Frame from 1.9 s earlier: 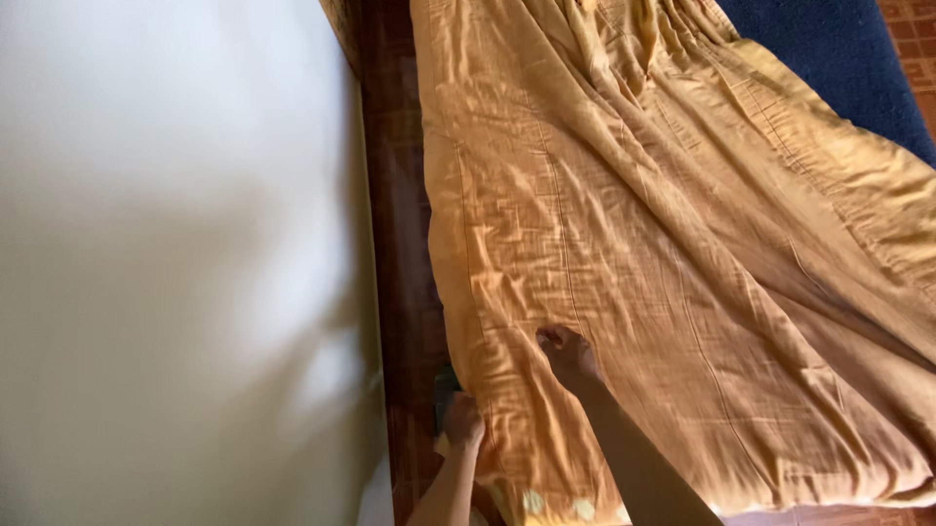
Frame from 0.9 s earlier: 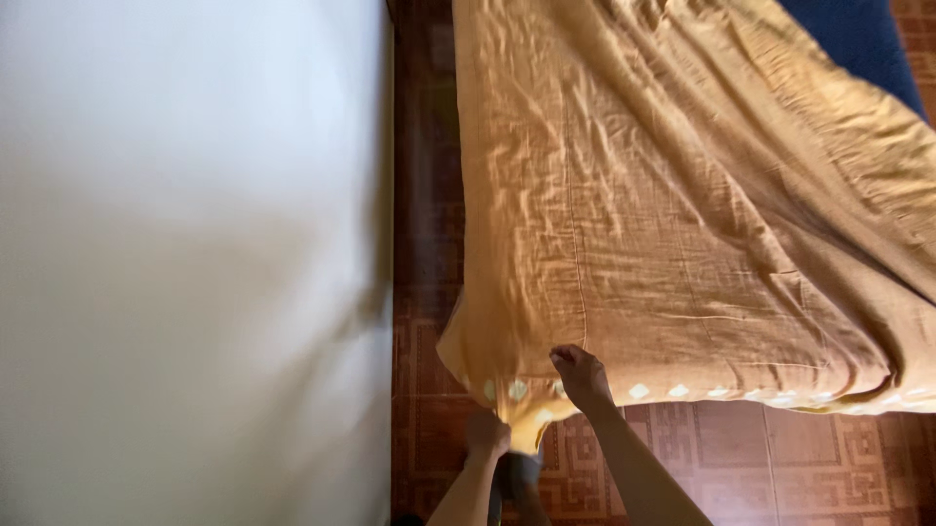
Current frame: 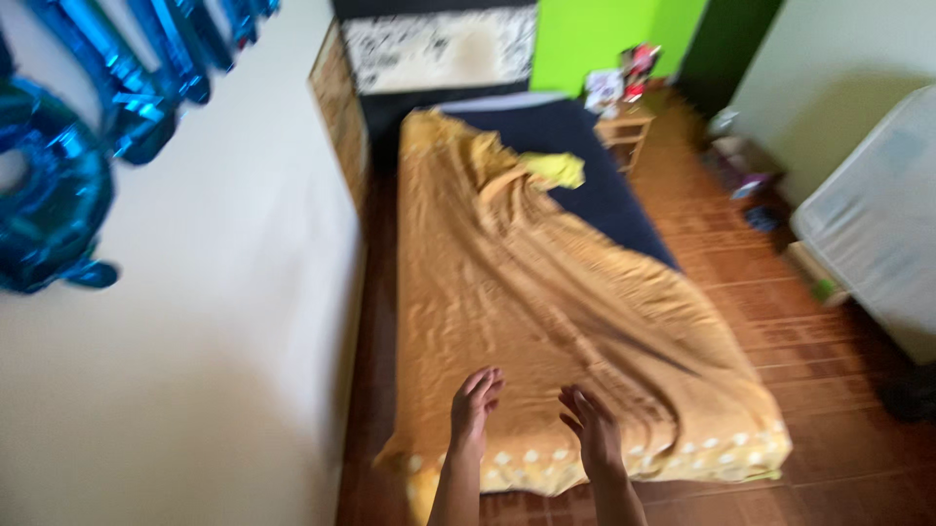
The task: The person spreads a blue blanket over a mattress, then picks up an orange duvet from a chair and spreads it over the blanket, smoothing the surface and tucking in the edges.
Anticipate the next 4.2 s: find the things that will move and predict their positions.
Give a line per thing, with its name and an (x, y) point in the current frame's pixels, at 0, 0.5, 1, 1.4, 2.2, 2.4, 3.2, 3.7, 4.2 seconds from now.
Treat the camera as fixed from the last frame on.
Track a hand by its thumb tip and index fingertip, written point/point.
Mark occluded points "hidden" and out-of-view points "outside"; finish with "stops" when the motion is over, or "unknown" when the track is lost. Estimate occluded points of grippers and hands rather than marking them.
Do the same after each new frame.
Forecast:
left hand: (488, 376)/(492, 368) (603, 404)/(614, 392) (763, 397)/(776, 392) (873, 379)/(875, 377) (890, 311)/(890, 305) (842, 276)/(841, 266) (679, 200)/(665, 198) (629, 245)/(606, 247) (608, 313)/(595, 316)
right hand: (581, 397)/(571, 388) (793, 507)/(774, 474) outside outside outside outside (772, 161)/(747, 166) (609, 180)/(595, 192) (575, 262)/(575, 272)

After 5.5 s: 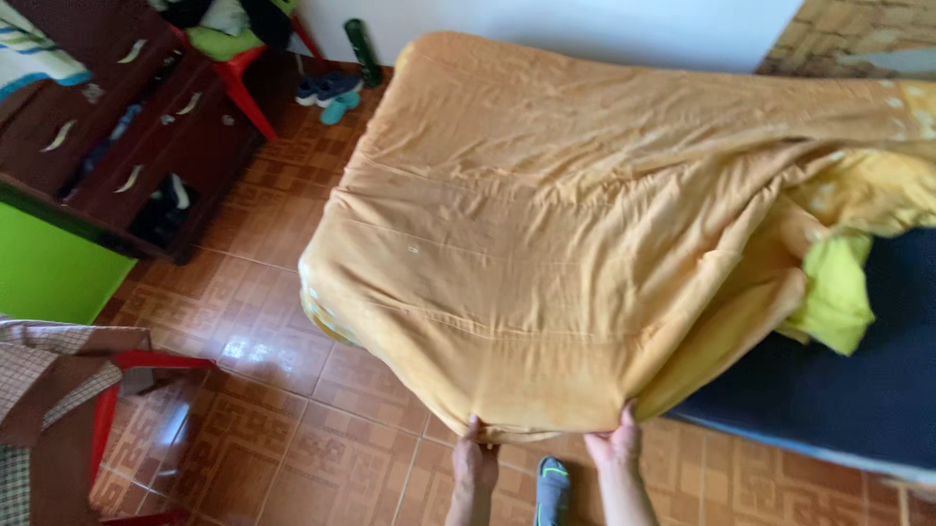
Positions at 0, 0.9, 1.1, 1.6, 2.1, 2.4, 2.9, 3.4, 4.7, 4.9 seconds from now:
orange duvet with white dots: (570, 219) (612, 224) (615, 228) (711, 273) (838, 297) outside outside outside (783, 295) (783, 295)
left hand: (472, 410)/(480, 407) (501, 413)/(505, 405) (559, 411)/(576, 424) (659, 456)/(664, 451) (808, 498)/(807, 486) (767, 486)/(773, 478) outside outside outside outside
right hand: (633, 398)/(612, 384) (716, 402)/(693, 387) (708, 445)/(693, 428) (898, 475)/(846, 445) outside/(880, 497) outside outside outside outside outside

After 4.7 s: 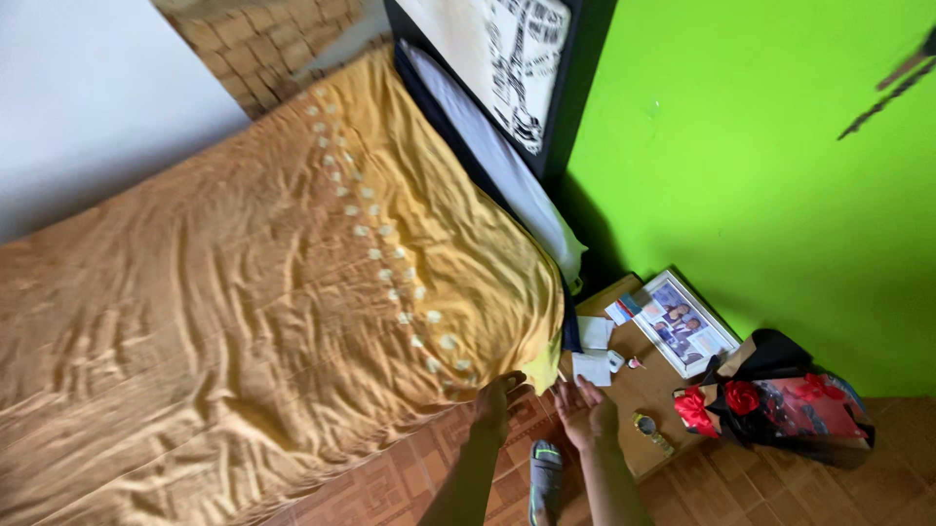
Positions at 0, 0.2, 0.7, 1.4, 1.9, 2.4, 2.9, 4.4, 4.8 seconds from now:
orange duvet with white dots: (234, 300) (234, 300) (330, 284) (355, 305) (346, 309) (339, 303) (313, 299) (324, 293) (335, 291)
small wooden nightstand: (636, 380) (636, 380) (636, 380) (636, 380) (636, 380) (636, 380) (636, 380) (602, 374) (604, 381)
left hand: (508, 379)/(521, 374) (530, 378)/(542, 374) (551, 353)/(552, 352) (573, 349)/(571, 351) (567, 317)/(570, 322) (526, 309)/(529, 309) (535, 361)/(538, 358) (528, 371)/(532, 355) (530, 358)/(529, 348)
right hand: (587, 385)/(578, 379) (593, 382)/(579, 377) (596, 364)/(574, 361) (605, 351)/(583, 348) (578, 333)/(583, 324) (606, 309)/(601, 311) (565, 351)/(555, 338) (560, 366)/(552, 337) (568, 362)/(559, 336)

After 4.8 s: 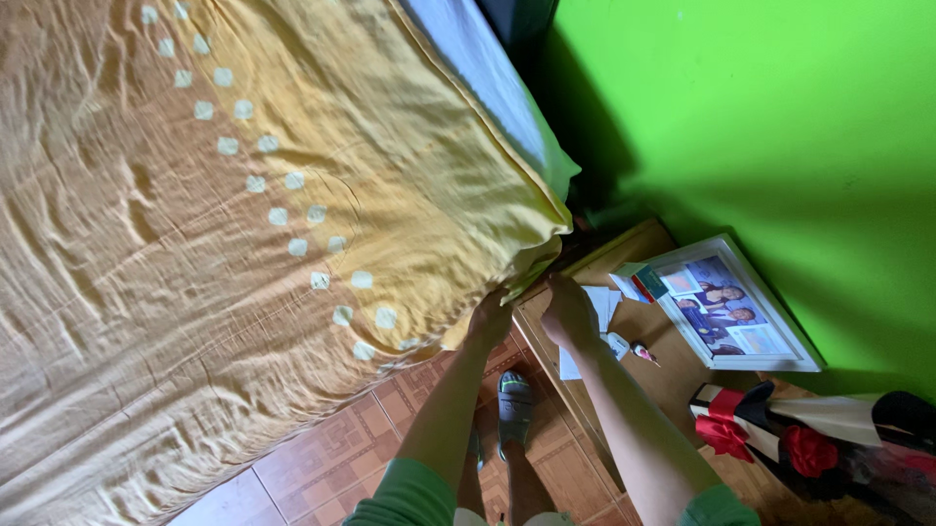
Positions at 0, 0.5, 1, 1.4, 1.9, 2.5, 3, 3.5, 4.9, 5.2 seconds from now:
orange duvet with white dots: (197, 234) (216, 223) (221, 220) (174, 243) (77, 290) (51, 315) (41, 220) stops
small wooden nightstand: (632, 358) (637, 365) (639, 382) (624, 392) (624, 392) (624, 392) (624, 392) hidden hidden hidden
left hand: (509, 303)/(508, 288) (516, 290)/(514, 277) (518, 285)/(515, 272) (546, 278)/(556, 271) (498, 289)/(514, 284) (415, 292)/(460, 246) (314, 375)/(337, 321) outside unknown
right hand: (564, 312)/(550, 273) (563, 279)/(550, 263) (532, 294)/(545, 292) (572, 224)/(577, 222) (580, 221)/(592, 222) (546, 219)/(576, 197) (460, 301)/(459, 273) (185, 519)/(165, 458) outside outside

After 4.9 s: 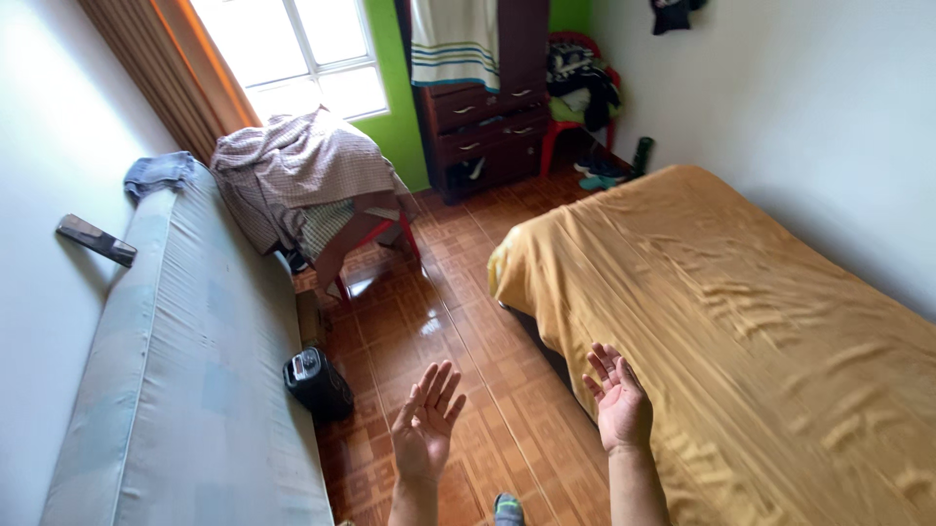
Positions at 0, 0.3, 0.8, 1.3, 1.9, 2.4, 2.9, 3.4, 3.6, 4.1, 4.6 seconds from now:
orange duvet with white dots: (746, 336) (746, 336) (746, 336) (746, 336) (746, 336) (746, 336) (685, 246) (698, 213) (706, 197) (635, 148) (635, 148)
left hand: (412, 388)/(434, 363) (392, 298)/(409, 282) (377, 213)/(392, 204) (383, 151)/(398, 146) (464, 133)/(479, 139) (523, 221)/(529, 234) (554, 271)/(557, 270) (542, 258)/(539, 253) (536, 249)/(534, 252) (523, 171)/(528, 180) (490, 124)/(499, 131)
right hand: (625, 360)/(608, 346) (568, 272)/(555, 266) (532, 197)/(525, 196) (510, 152)/(506, 153) (547, 173)/(548, 176) (554, 221)/(556, 227) (555, 255)/(553, 260) (554, 255)/(553, 258) (554, 248)/(553, 251) (555, 219)/(558, 217) (542, 183)/(546, 183)

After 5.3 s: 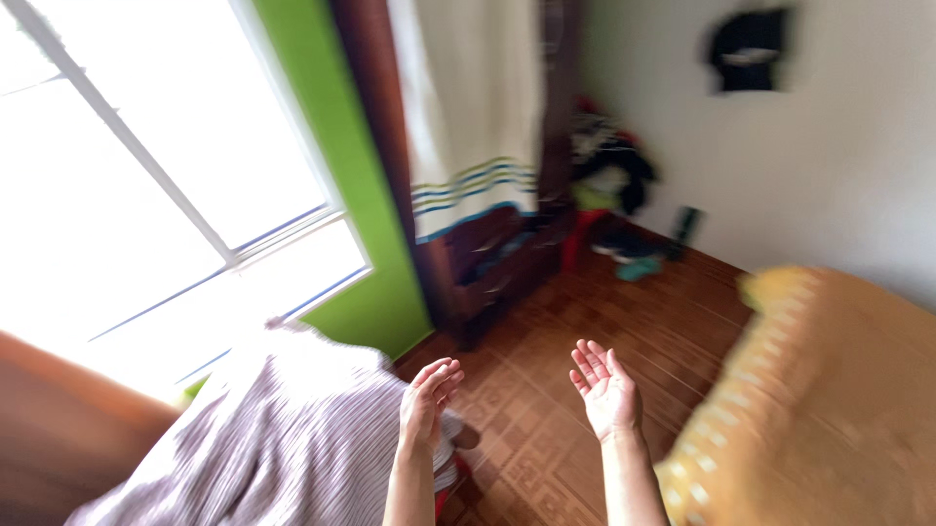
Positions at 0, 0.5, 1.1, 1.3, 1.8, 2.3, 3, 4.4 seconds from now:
left hand: (442, 369)/(449, 358) (323, 461)/(325, 448) outside outside outside outside (152, 513)/outside outside
right hand: (613, 352)/(591, 343) (474, 333)/(454, 337) (355, 415)/(334, 431) (323, 430)/(300, 446) (302, 416)/(281, 430) (304, 361)/(286, 372) (296, 342)/(290, 356) (347, 368)/(341, 378)

